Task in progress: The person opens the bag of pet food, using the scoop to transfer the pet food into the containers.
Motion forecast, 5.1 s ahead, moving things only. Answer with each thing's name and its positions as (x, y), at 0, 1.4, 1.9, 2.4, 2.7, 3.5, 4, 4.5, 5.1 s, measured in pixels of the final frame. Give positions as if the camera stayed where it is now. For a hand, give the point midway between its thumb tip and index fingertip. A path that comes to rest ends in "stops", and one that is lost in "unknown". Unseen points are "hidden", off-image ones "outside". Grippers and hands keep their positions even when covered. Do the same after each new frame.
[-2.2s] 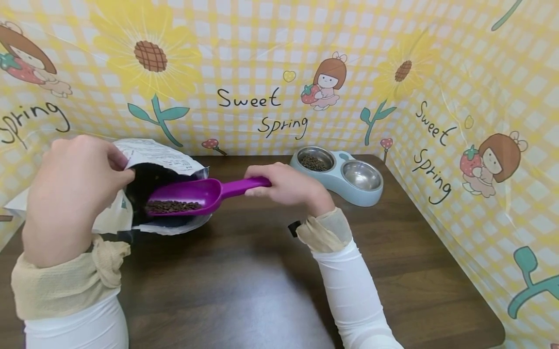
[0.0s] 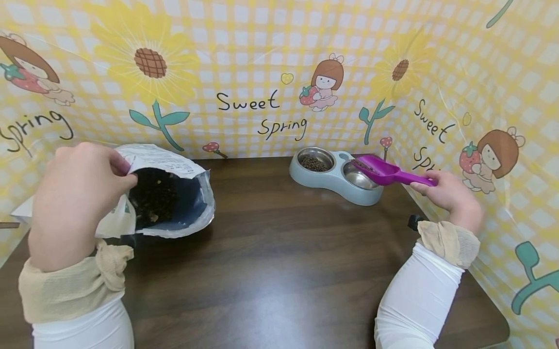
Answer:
purple plastic scoop: (389, 173) hidden hidden (389, 173) (383, 166) (363, 160) (330, 163) (289, 173) (227, 204)

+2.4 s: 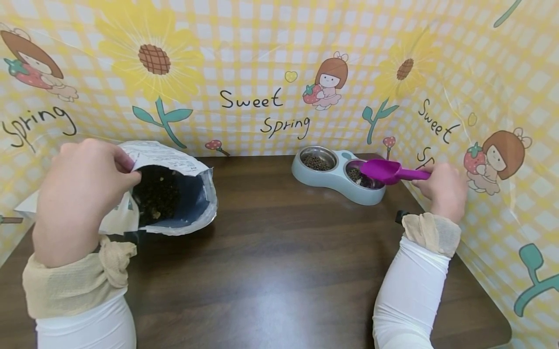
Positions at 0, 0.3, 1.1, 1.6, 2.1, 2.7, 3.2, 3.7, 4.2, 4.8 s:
purple plastic scoop: (392, 173) (387, 166) (367, 159) (334, 162) (293, 172) (230, 202) (198, 210) (183, 216) (184, 212) (189, 208)
right hand: (406, 178) (401, 173) (380, 172) (351, 171) (319, 180) (250, 200) (210, 203) (189, 215) (192, 221) (200, 214)

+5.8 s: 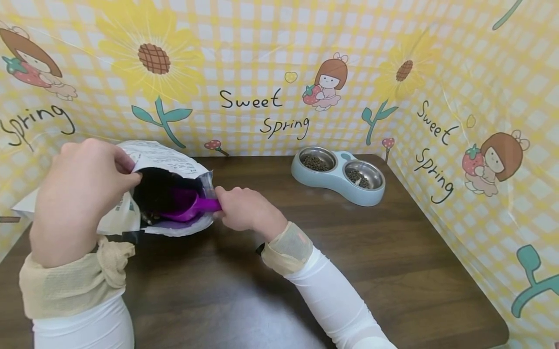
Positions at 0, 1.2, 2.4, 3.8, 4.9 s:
purple plastic scoop: (192, 206) (191, 202) (195, 198) (210, 195) (227, 195)
right hand: (210, 209) (208, 203) (218, 200) (241, 195) (257, 195)

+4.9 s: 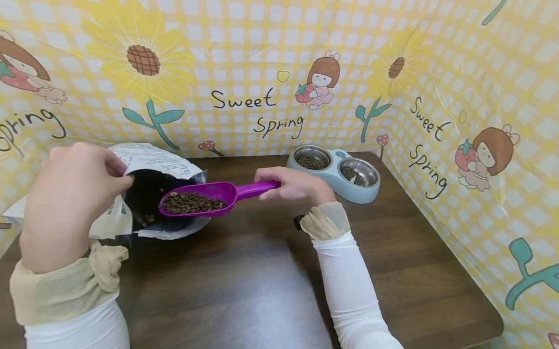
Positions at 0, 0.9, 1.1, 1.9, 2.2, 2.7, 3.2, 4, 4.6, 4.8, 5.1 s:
purple plastic scoop: (221, 196) (275, 175) (293, 167) (365, 163) (379, 168) (388, 174) (385, 176) (378, 169) stops
right hand: (251, 195) (297, 182) (315, 177) (381, 181) (392, 184) (399, 190) (396, 189) (385, 170) (380, 170) (378, 170) (386, 164)

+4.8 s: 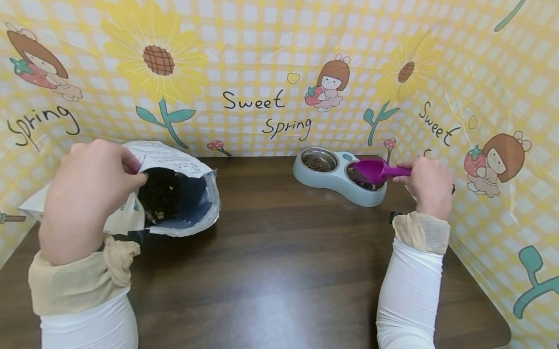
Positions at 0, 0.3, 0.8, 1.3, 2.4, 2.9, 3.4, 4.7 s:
purple plastic scoop: (384, 171) (386, 168) (387, 166) (388, 167) (333, 160) (296, 171) (293, 176) (298, 178)
right hand: (386, 173) (394, 168) (402, 165) (403, 170) (344, 176) (310, 177) (309, 178) (308, 190)

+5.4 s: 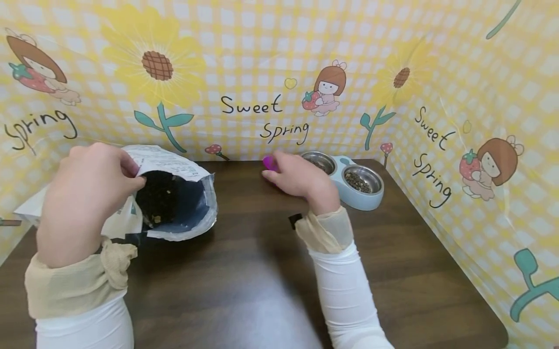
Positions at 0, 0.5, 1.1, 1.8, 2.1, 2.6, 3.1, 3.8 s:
teal and white pet food bag: (148, 193) (147, 193) (147, 194) (148, 194) (151, 193) (150, 184) (153, 173) (165, 167)
left hand: (134, 178) (131, 178) (131, 178) (132, 179) (133, 172) (128, 175) (119, 167) (110, 133)
right hand: (260, 170) (213, 195) (204, 207) (203, 193) (199, 184) (197, 160) (202, 144) (211, 127)

